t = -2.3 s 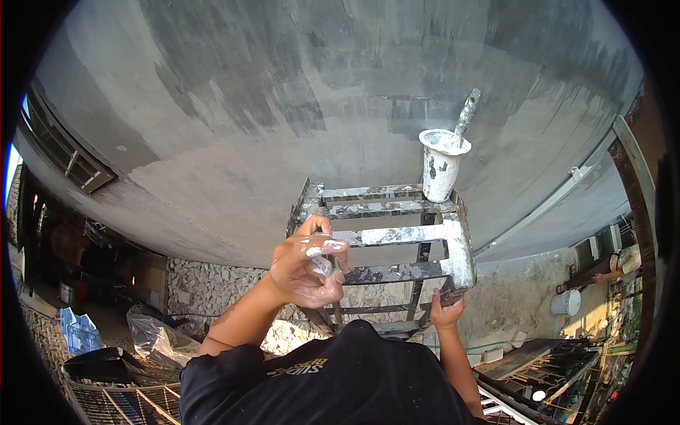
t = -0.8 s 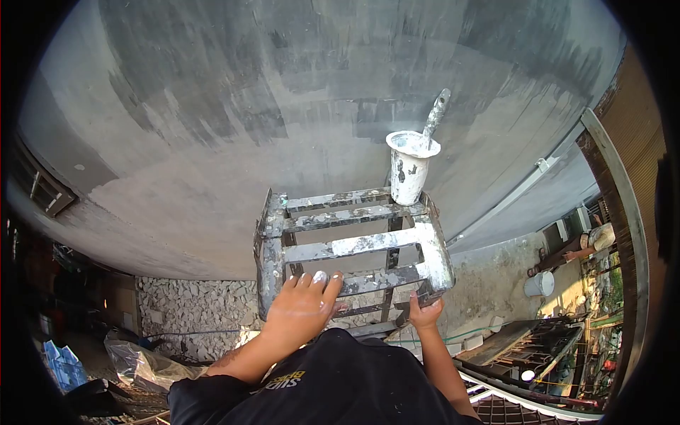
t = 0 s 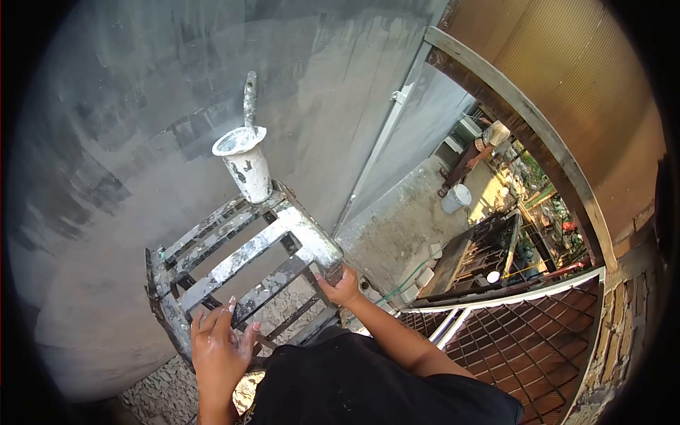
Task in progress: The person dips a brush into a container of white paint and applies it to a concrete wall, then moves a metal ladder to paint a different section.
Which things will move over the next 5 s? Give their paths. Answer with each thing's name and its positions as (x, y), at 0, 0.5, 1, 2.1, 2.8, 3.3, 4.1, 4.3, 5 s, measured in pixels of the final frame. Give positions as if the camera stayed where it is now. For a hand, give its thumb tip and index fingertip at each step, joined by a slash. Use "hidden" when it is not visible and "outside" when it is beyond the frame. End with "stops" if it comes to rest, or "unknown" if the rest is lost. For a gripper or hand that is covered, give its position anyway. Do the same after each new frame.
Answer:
left hand: (256, 330)/(232, 303) (245, 333)/(234, 308) (255, 340)/(244, 301) (258, 344)/(242, 306) (261, 345)/(246, 304) (260, 342)/(244, 303) (257, 339)/(241, 303) (254, 347)/(238, 311) (231, 357)/(224, 327)
right hand: (316, 275)/(325, 267) (316, 278)/(324, 263) (316, 279)/(325, 268) (315, 276)/(335, 260) (346, 347)/(352, 338) (343, 351)/(348, 344) (313, 256)/(318, 233) (319, 252)/(317, 231) (311, 267)/(316, 233)

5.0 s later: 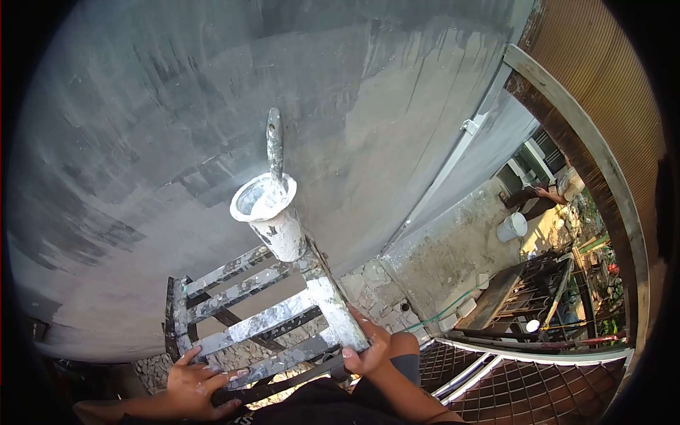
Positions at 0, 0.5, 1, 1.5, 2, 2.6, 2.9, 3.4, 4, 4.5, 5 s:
white paint cup: (272, 216) (272, 216) (272, 216) (272, 216) (272, 216) (272, 216) (272, 216) (268, 210) (227, 267) (215, 258) (173, 204)
paint-covered brush: (275, 156) (275, 156) (275, 156) (275, 156) (275, 156) (275, 156) (275, 156) (275, 156) (257, 188) hidden hidden
left hand: (238, 404)/(236, 377) (219, 394)/(229, 380) (231, 386)/(234, 367) (229, 399)/(234, 381) (230, 396)/(236, 376) (233, 397)/(234, 374) (247, 313)/(228, 285) (298, 222)/(275, 196) (264, 322)/(222, 227) (255, 341)/(191, 185) (193, 289)/(156, 136)
right hand: (335, 346)/(349, 307) (331, 346)/(345, 310) (335, 350)/(347, 310) (335, 348)/(349, 310) (329, 326)/(345, 303) (327, 300)/(344, 295) (327, 301)/(342, 295) (327, 301)/(344, 299) (343, 244)/(349, 205) (64, 76)/(126, 141) unknown

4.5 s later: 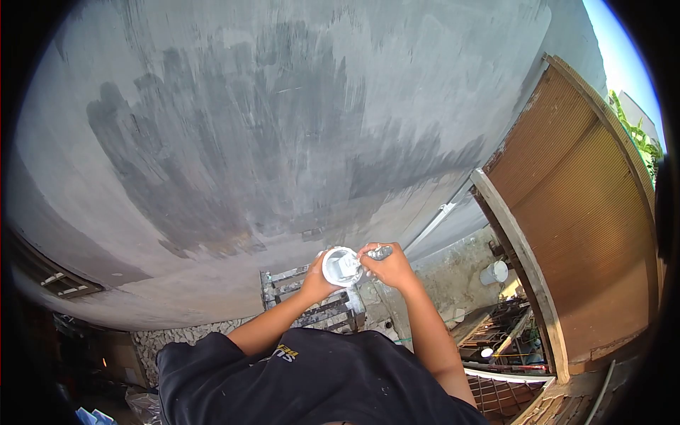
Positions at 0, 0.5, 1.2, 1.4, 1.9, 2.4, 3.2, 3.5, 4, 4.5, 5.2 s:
white paint cup: (341, 268) (335, 256) (329, 256) (326, 257) (325, 263) (305, 262) (276, 271) (283, 272) (281, 281) (289, 278) (288, 281)
paint-covered brush: (361, 258) (388, 241) (385, 243) (381, 250) (356, 270) (364, 236) outside outside (545, 18) hidden outside
left hand: (350, 285)/(337, 251) (344, 273)/(332, 239) (342, 273)/(328, 244) (340, 275)/(326, 246) (334, 280)/(322, 249) (317, 278)/(301, 249) (294, 286)/(272, 261) (299, 290)/(278, 264) (297, 297)/(278, 270) (303, 295)/(286, 268) (301, 299)/(284, 271)
right hand: (360, 258)/(360, 260) (396, 235)/(390, 236) (396, 239)/(388, 239) (391, 243)/(384, 243) (363, 278)/(359, 268) (373, 235)/(366, 234) unknown

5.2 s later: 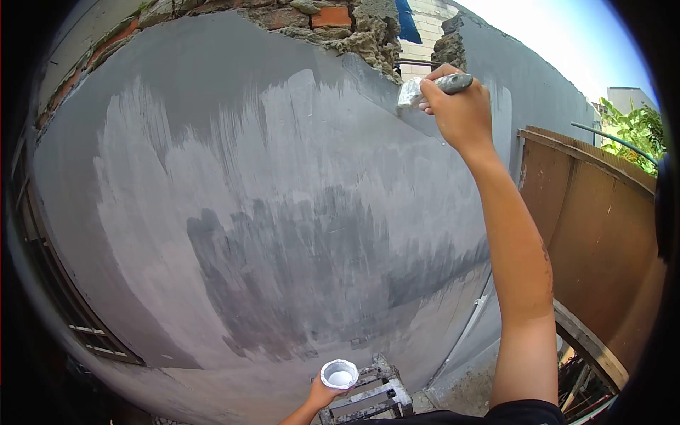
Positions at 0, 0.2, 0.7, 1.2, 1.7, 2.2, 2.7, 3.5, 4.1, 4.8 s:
paint-covered brush: (430, 89) (372, 36) (399, 44) (387, 39) (320, 72) (307, 51) (296, 107) (272, 49) (247, 15) (272, 227)
right hand: (429, 85)/(428, 91) (377, 34)/(374, 40) (408, 35)/(405, 39) (398, 33)/(394, 36) (335, 82)/(329, 77) (308, 41)/(308, 40) (316, 116)/(298, 111) (285, 62)/(271, 57) (253, 14)/(251, 9) (284, 232)/(277, 229)

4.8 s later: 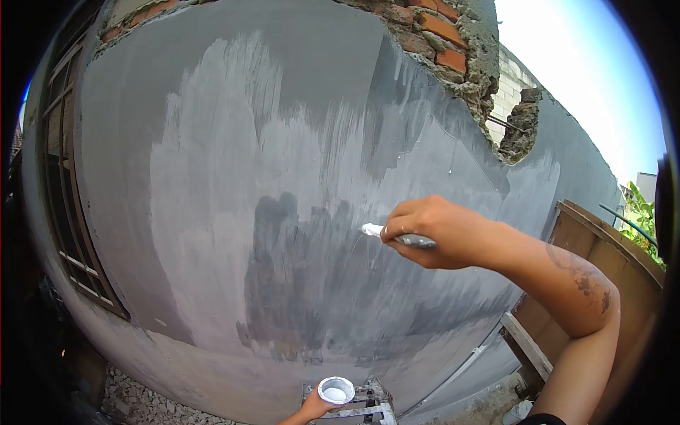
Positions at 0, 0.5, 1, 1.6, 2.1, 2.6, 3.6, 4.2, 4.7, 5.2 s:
paint-covered brush: (389, 234) outside (349, 215) (377, 33) (349, 105) (353, 78) (305, 248) (349, 35) (340, 26) (299, 177)
right hand: (400, 242)/(394, 237) (406, 0)/outside (364, 219)/(354, 214) (386, 49)/(375, 43) (355, 101)/(351, 99) (367, 91)/(359, 90) (319, 235)/(323, 235) (354, 45)/(347, 42) (355, 12)/(346, 11) (318, 186)/(324, 185)

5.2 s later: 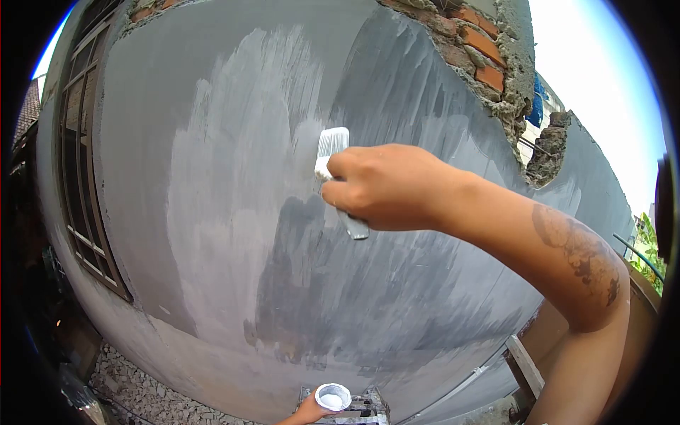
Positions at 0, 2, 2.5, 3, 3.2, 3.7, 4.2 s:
white paint cup: hidden hidden (321, 398) (320, 400) (320, 403) (335, 392) (352, 402)
paint-covered brush: (338, 183) (326, 77) outside (300, 227) (341, 350) (394, 380) (371, 398)
right hand: (357, 195)/(363, 194) (338, 93)/(339, 92) outside (312, 246)/(321, 241) (360, 367)/(352, 359) (402, 383)/(401, 380) (369, 397)/(370, 394)

